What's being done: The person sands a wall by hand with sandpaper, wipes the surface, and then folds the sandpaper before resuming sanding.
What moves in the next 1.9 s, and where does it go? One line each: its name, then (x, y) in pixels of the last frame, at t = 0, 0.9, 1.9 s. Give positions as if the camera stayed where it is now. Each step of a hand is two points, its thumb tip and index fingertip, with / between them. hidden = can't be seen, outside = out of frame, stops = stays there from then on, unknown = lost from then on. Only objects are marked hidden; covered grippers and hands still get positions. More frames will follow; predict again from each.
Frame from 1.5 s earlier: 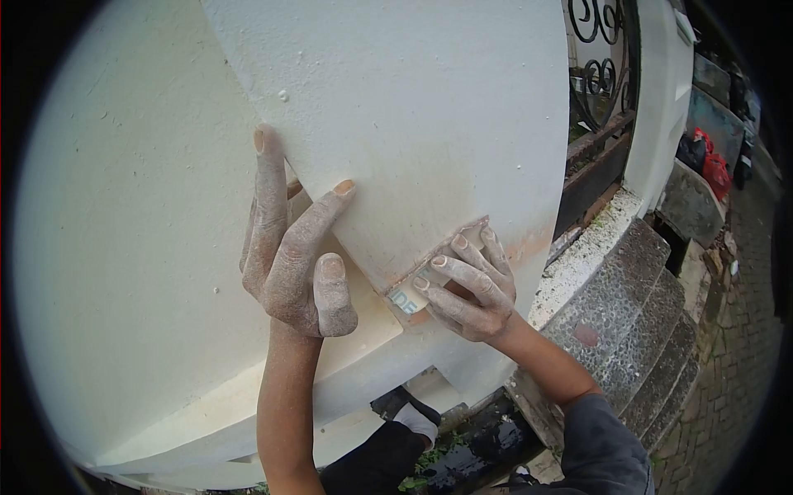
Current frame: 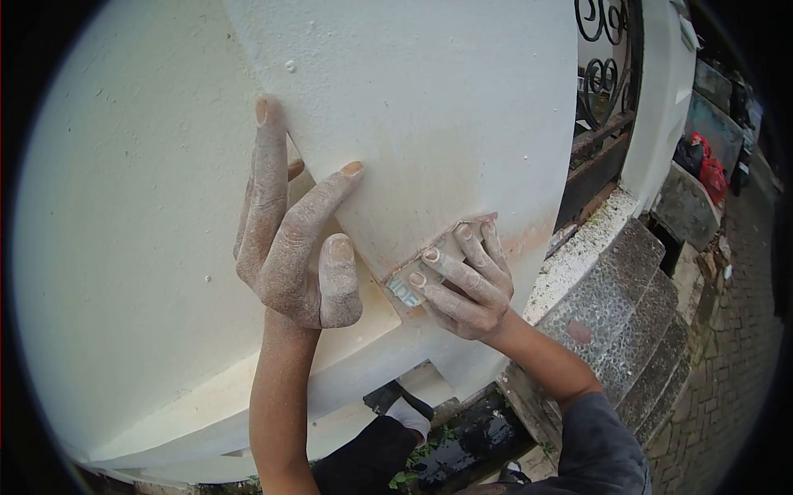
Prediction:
folded sheet of sandpaper: (436, 261) (433, 259) (376, 166)
left hand: (335, 227)/(346, 165) (302, 250)/(293, 143) (270, 263)/(270, 138)
right hand: (421, 299)/(412, 281) (407, 293)/(402, 276) (351, 242)/(331, 213)

